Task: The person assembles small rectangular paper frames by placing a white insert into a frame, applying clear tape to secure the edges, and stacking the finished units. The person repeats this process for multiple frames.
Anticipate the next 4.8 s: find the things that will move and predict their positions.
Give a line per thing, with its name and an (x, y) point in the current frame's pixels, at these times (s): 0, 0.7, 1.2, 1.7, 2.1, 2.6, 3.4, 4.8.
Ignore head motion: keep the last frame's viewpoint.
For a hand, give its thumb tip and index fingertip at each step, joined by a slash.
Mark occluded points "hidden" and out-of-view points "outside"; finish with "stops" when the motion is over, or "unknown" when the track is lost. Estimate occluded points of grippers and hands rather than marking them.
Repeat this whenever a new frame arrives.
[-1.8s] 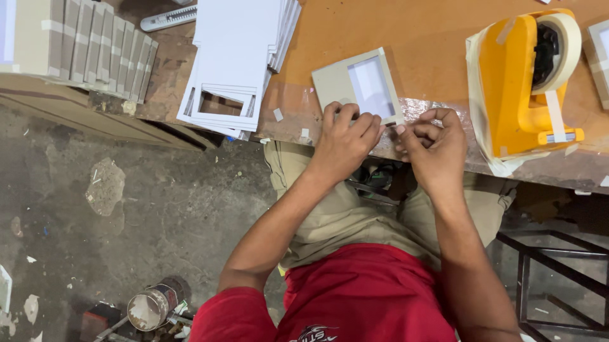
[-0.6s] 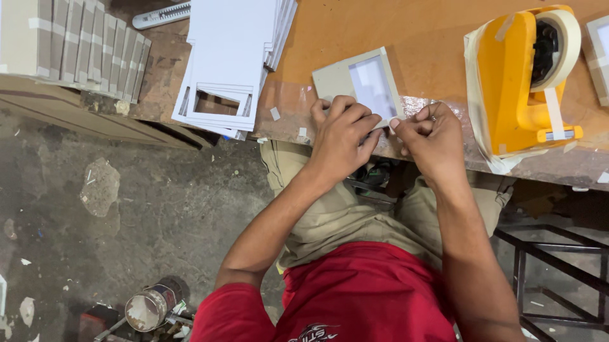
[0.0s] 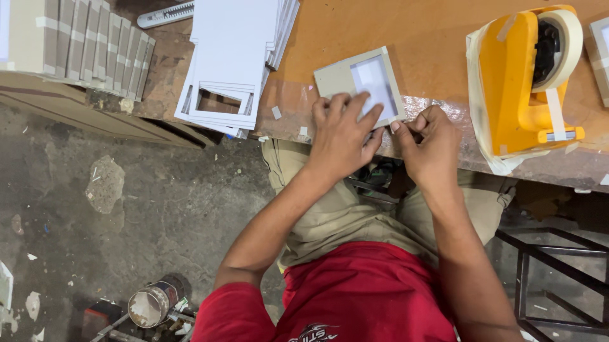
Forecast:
grey cardboard frame with white window: (360, 89) (367, 91) (366, 92) (367, 91) (369, 90) (371, 92) (343, 81) (343, 82)
left hand: (381, 132)/(382, 103) (376, 135)/(388, 57) (373, 137)/(376, 56) (381, 134)/(387, 52) (380, 131)/(385, 57) (387, 132)/(373, 47) (376, 104)/(334, 39) (351, 133)/(324, 61)
right hand: (396, 123)/(418, 133) (401, 124)/(424, 133) (399, 126)/(425, 138) (401, 123)/(424, 140) (401, 122)/(425, 138) (404, 124)/(407, 109) (550, 138)/(569, 134) (385, 133)/(404, 112)

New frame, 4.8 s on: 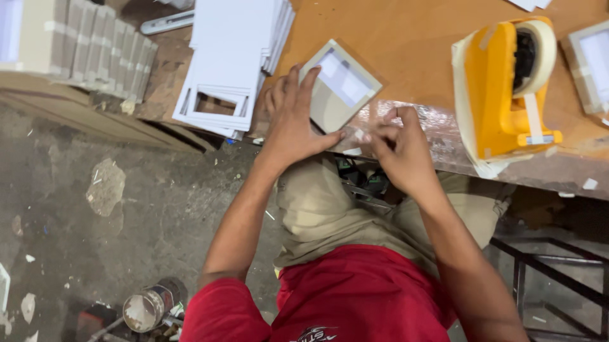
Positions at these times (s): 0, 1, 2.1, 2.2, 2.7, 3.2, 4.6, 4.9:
grey cardboard frame with white window: (332, 86) (332, 87) (328, 84) (329, 86) (330, 84) (324, 91) (342, 88) (344, 90)
short strip of masking tape: (362, 136) (350, 123) (345, 119) (345, 120) (349, 121) (345, 123) hidden hidden
left hand: (340, 136)/(314, 65) (341, 138)/(314, 70) (338, 134)/(315, 74) (339, 133)/(314, 75) (339, 134)/(314, 76) (336, 134)/(289, 70) (308, 117)/(321, 80) (309, 99)/(300, 66)
right hand: (372, 137)/(391, 117) (352, 120)/(372, 111) (348, 117)/(369, 109) (347, 114)/(367, 105) (353, 116)/(372, 112) (343, 120)/(343, 118) (391, 149)/(398, 139) (549, 136)/(563, 134)

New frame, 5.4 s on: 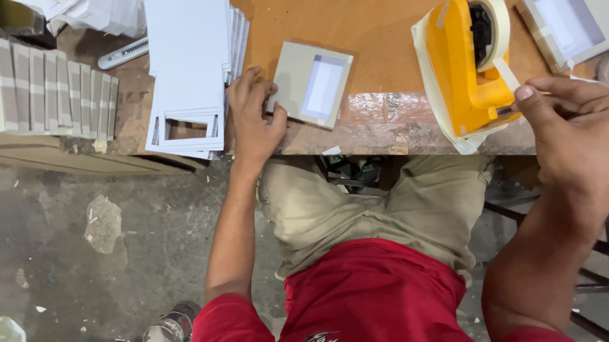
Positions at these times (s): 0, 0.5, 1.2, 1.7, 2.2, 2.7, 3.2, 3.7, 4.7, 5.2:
grey cardboard frame with white window: (309, 85) (309, 83) (304, 82) (305, 81) (305, 81) (307, 86) (317, 104) (324, 105) (323, 133) (347, 149)
short strip of masking tape: (515, 85) (529, 126) (358, 100) (338, 103) (337, 102) (338, 106) (345, 119) (349, 122) (355, 156) (379, 185)
left hand: (277, 105)/(272, 89) (276, 107)/(272, 88) (335, 116)/(290, 60) (335, 123)/(294, 61) (332, 127)/(296, 62) (333, 125)/(293, 63) (337, 139)/(296, 73) (344, 146)/(312, 78) (317, 168)/(324, 163) (334, 196)/(347, 190)
right hand: (524, 93)/(532, 86) (547, 137)/(562, 133) (357, 95)/(371, 74) (340, 95)/(355, 73) (340, 97)/(354, 72) (339, 101)/(356, 80) (348, 116)/(371, 89) (353, 121)/(374, 91) (361, 161)/(384, 124) (379, 168)/(417, 138)

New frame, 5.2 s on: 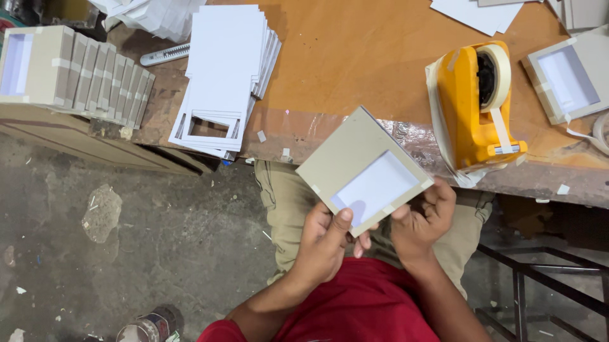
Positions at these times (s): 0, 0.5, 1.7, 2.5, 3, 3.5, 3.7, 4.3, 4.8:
grey cardboard frame with white window: (364, 171) (340, 129) (336, 123) (342, 130) (363, 116) stops
short strip of masking tape: hidden hidden (514, 168) (376, 136) (385, 147) stops
left hand: (346, 211)/(359, 208) (312, 115)/(314, 104) (311, 108)/(304, 93) (343, 109)/(344, 95) (341, 102)/(333, 98) (342, 102)/(334, 99) (341, 103)/(334, 98) (373, 168)/(363, 128) (367, 160)/(353, 100)
right hand: (390, 193)/(429, 171) (516, 149)/(526, 141) (527, 184)/(568, 182) (376, 137)/(385, 115) (389, 145)/(413, 130) (386, 141)/(411, 128) (384, 140)/(410, 127) (384, 144)/(408, 132) (383, 143)/(409, 134)

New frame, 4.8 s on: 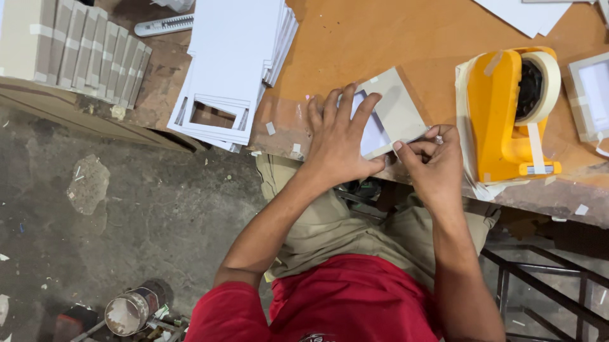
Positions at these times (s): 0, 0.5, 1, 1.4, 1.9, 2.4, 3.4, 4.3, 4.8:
grey cardboard frame with white window: (381, 116) (377, 114) (372, 110) (370, 106) stops
short strip of masking tape: (396, 149) (399, 149) (397, 149) (388, 146) (396, 151) (387, 139) (385, 138) hidden hidden
left hand: (380, 161)/(376, 95) (378, 158)/(376, 104) (383, 153)/(377, 142) (379, 149)/(373, 140) stops
right hand: (398, 143)/(428, 136) (403, 143)/(427, 135) (402, 144)/(427, 135) (392, 142)/(420, 131) (400, 144)/(425, 132) (392, 140)/(419, 130) (391, 136)/(418, 136) (391, 140)/(417, 141) (390, 140)/(414, 144)

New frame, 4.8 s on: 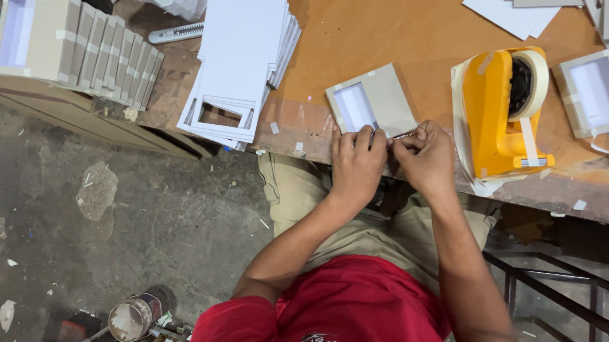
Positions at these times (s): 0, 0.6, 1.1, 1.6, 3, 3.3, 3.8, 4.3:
grey cardboard frame with white window: (372, 107) (372, 110) (372, 112) (376, 123) (397, 136) (408, 112) (373, 96) (371, 103)
short strip of masking tape: hidden hidden hidden (379, 154) (398, 166) (398, 148) hidden hidden
left hand: (383, 147)/(379, 138) (375, 151)/(375, 69) (378, 151)/(370, 75) (378, 171)/(363, 93) (378, 166)/(356, 103) (368, 126)/(372, 108) (339, 99)/(340, 89) (350, 102)/(354, 99)
right hand: (393, 141)/(416, 144) (390, 142)/(415, 142) (392, 142)/(416, 125) (398, 165)/(401, 162) (429, 168)/(436, 144) (430, 142)/(436, 123) (533, 115)/(543, 105) (518, 97)/(524, 100)

